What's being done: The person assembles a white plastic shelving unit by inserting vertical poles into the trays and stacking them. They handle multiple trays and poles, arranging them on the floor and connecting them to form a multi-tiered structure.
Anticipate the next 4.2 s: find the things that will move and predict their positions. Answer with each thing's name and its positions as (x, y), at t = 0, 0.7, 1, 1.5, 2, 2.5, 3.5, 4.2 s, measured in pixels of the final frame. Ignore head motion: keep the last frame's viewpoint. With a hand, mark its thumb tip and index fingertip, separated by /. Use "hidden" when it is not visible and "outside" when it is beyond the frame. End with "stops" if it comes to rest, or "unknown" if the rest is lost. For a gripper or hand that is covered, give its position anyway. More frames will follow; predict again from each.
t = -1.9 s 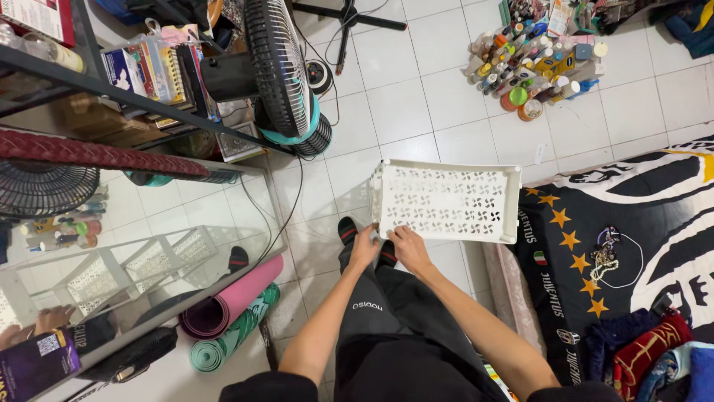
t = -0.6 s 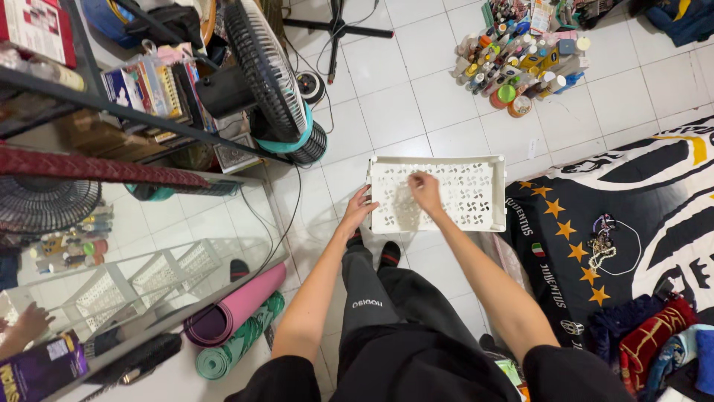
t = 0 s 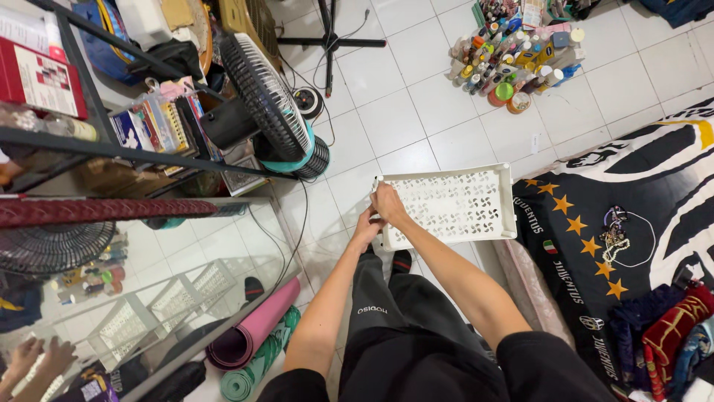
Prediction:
white perforated plastic tray: (446, 207) (467, 216) (469, 204) (466, 202) (477, 197) (458, 198) (472, 195) (476, 194)
white tiered plastic shelving unit: (430, 218) (456, 221) (467, 210) (466, 209) (474, 205) (457, 208) (472, 202) (474, 200)
left hand: (385, 220)/(383, 207) (429, 182)/(420, 161) (496, 178)/(502, 156) (490, 172)/(500, 165) (518, 172)/(516, 155) (503, 235)/(512, 231) (517, 147)/(511, 147) (476, 123)/(479, 127)
right hand: (373, 192)/(380, 193) (493, 203)/(500, 201) (540, 187)/(549, 180) (534, 181)/(538, 182) (544, 207)/(550, 209) (528, 215)/(532, 217) (538, 175)/(543, 168) (522, 133)/(520, 124)

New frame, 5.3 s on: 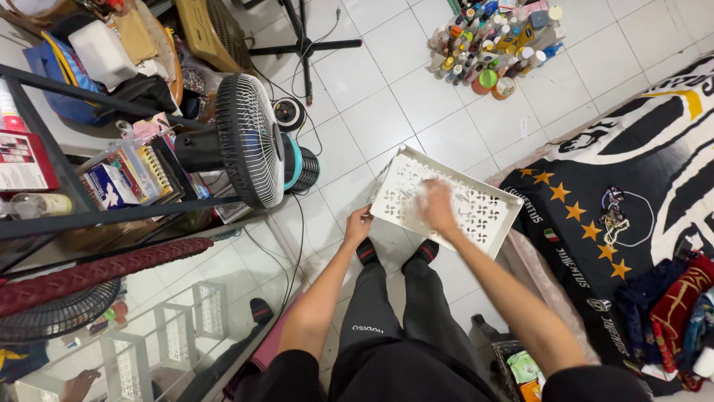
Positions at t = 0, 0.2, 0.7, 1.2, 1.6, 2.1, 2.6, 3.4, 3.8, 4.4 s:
white perforated plastic tray: (446, 204) (444, 217) (455, 221) (473, 221) (483, 220) (480, 214) (484, 213) (505, 201) (495, 208) (542, 224)
white tiered plastic shelving unit: (422, 212) (422, 220) (431, 221) (445, 219) (448, 216) (444, 219) (447, 220) (453, 211) (447, 210) (441, 219)
left hand: (370, 217)/(370, 205) (369, 230)/(373, 220) (378, 236)/(381, 233) (406, 216)/(405, 215) (403, 198)/(407, 196) (408, 180)/(419, 163) (412, 172)/(422, 162) (444, 183)/(430, 163) (434, 181)/(428, 170) (441, 217)/(427, 205)
right hand: (418, 197)/(421, 184) (381, 244)/(383, 234) (396, 251)/(393, 241) (415, 253)/(414, 248) (454, 187)/(461, 165) (440, 174)/(430, 165) (439, 169)/(427, 160) (458, 154)/(443, 142) (522, 176)/(556, 147) (614, 279)/(596, 272)

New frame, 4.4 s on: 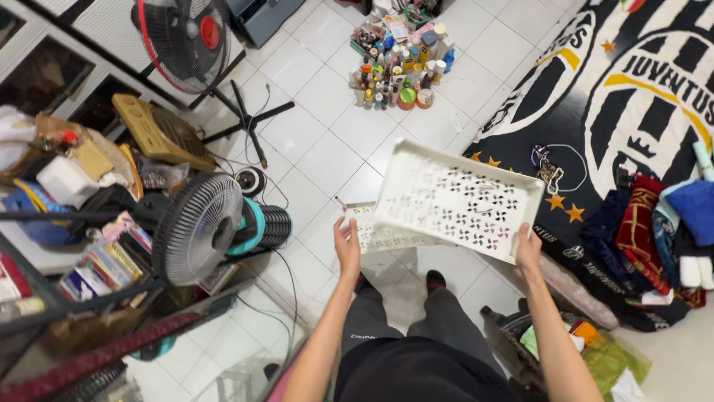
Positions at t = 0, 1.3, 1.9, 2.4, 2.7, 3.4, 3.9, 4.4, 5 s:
white perforated plastic tray: (460, 202) (496, 193) (450, 203) (425, 209) (420, 211) (405, 219) stops
white tiered plastic shelving unit: (385, 228) (381, 254) (349, 249) (341, 250) (336, 245) (340, 245) (340, 245) (335, 249) (334, 250)
white plastic pole: hidden hidden hidden (387, 276) (387, 276) (387, 276) (387, 276) (378, 286) (373, 284)
white plastic pole: hidden (327, 271) (352, 304) (331, 314) (305, 306) (308, 296) stops
left hand: (353, 223)/(344, 218) (424, 296)/(422, 296) (354, 296)/(354, 296) (351, 302)/(353, 304) (342, 297)/(342, 295) (426, 267)/(423, 260) (389, 298)/(380, 298) (382, 291)/(378, 289) (382, 293)/(378, 290)
right hand: (525, 225)/(514, 225) (559, 220)/(546, 217) (489, 221)/(486, 224) (450, 225)/(452, 227) (440, 229)/(444, 229) (420, 233)/(424, 227) (390, 284)/(384, 275) (372, 283)/(380, 287) (367, 278)/(377, 283)

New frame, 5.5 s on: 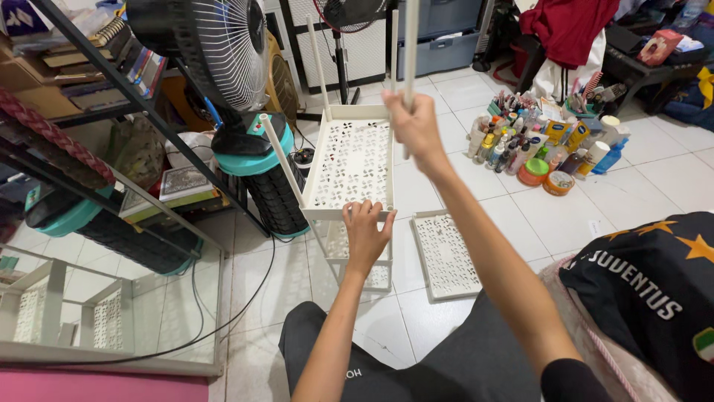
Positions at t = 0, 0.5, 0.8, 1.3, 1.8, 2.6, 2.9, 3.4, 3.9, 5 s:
white tiered plastic shelving unit: (353, 192) (338, 192) (334, 196) (330, 192) (336, 190) (341, 206) (338, 203) (337, 199) (343, 196) (343, 196)
white plastic pole: (409, 73) (435, 241) (427, 264) (421, 274) (423, 261) (426, 267) stops
white plastic pole: (394, 54) (394, 54) (394, 54) (394, 54) (394, 54) (417, 136) (413, 138) (411, 132) (447, 179) (437, 256)
left hand: (394, 213)/(383, 212) (345, 227)/(338, 217) (322, 228)/(319, 212) (318, 208)/(327, 189) (319, 198)/(317, 195) (410, 199)/(400, 188) (401, 199)/(397, 193) (402, 198)/(397, 192) (409, 243)/(402, 227) (413, 251)/(421, 238)
right hand: (389, 92)/(394, 118) (436, 251)/(435, 252) (427, 295)/(429, 282) (422, 296)/(422, 286) (426, 290)/(425, 279) (408, 154)/(410, 175) (403, 152)/(409, 180) (402, 142)/(406, 172) (447, 206)/(446, 202) (440, 266)/(441, 263)

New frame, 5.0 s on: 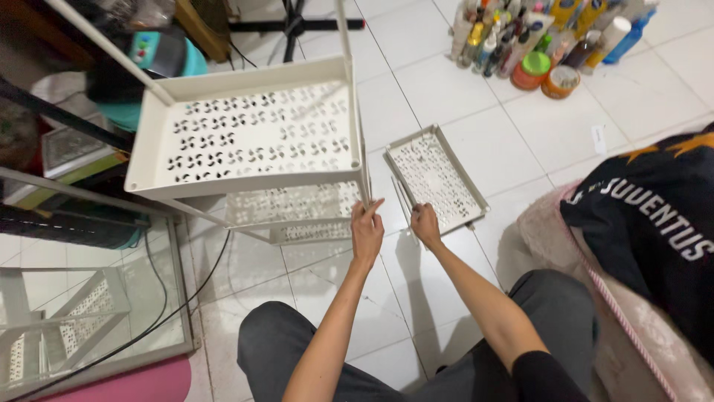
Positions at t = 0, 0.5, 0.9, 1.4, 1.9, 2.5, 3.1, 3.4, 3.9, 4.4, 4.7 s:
white tiered plastic shelving unit: (268, 156) (283, 167) (283, 148) (249, 170) (246, 172) (244, 161) (239, 161) (236, 166) (265, 151) (268, 137) (273, 135)
white plastic pole: (411, 201) (406, 221) stops
white plastic pole: (344, 29) (344, 29) (344, 29) (315, 95) (302, 100) (290, 98) outside (333, 79) (406, 205) stops
left hand: (375, 215)/(382, 198) (345, 251)/(353, 247) (283, 248)/(272, 235) (334, 181)/(324, 167) (334, 186)/(315, 172) (324, 184)/(310, 173) (316, 183)/(308, 175) (312, 204)/(278, 198) (335, 208)/(339, 206) stops
right hand: (414, 214)/(415, 209) (369, 163)/(363, 157) (356, 202)/(352, 190) (309, 130)/(316, 145) (285, 114)/(313, 157) (279, 112)/(298, 159) (239, 34)/(276, 96) (347, 118)/(345, 103) (415, 226)/(410, 216) (412, 244)/(409, 231) (409, 245)/(399, 227)

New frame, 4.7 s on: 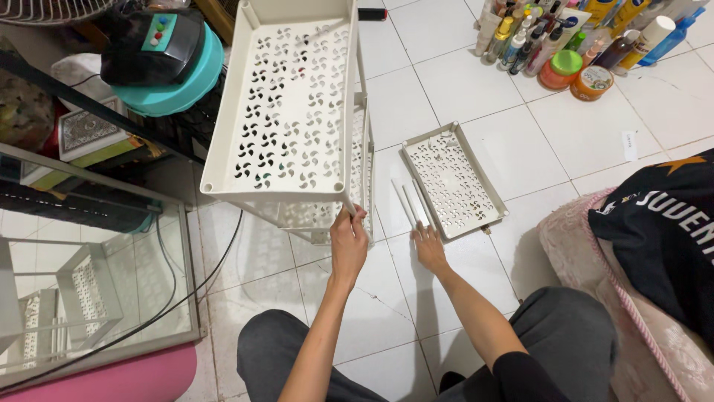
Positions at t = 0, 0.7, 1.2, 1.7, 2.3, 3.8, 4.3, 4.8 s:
white tiered plastic shelving unit: (296, 128) (284, 145) (264, 152) (251, 200) (263, 202) (297, 164) (281, 151) (286, 154)
white plastic pole: (423, 205) (430, 219) stops
left hand: (358, 212)/(361, 212) (302, 244)/(312, 243) (242, 238)/(248, 232) (337, 244)/(296, 227) (383, 217)/(358, 207) (314, 254)/(291, 245) (307, 229)/(298, 210) (289, 226)/(289, 222)
right hand: (425, 247)/(415, 227) (422, 178)/(422, 166) (342, 31)/(339, 35) (359, 199)/(354, 196) (346, 151)/(370, 195) (428, 244)/(432, 225) (432, 241)/(429, 233) (421, 223)/(422, 211)

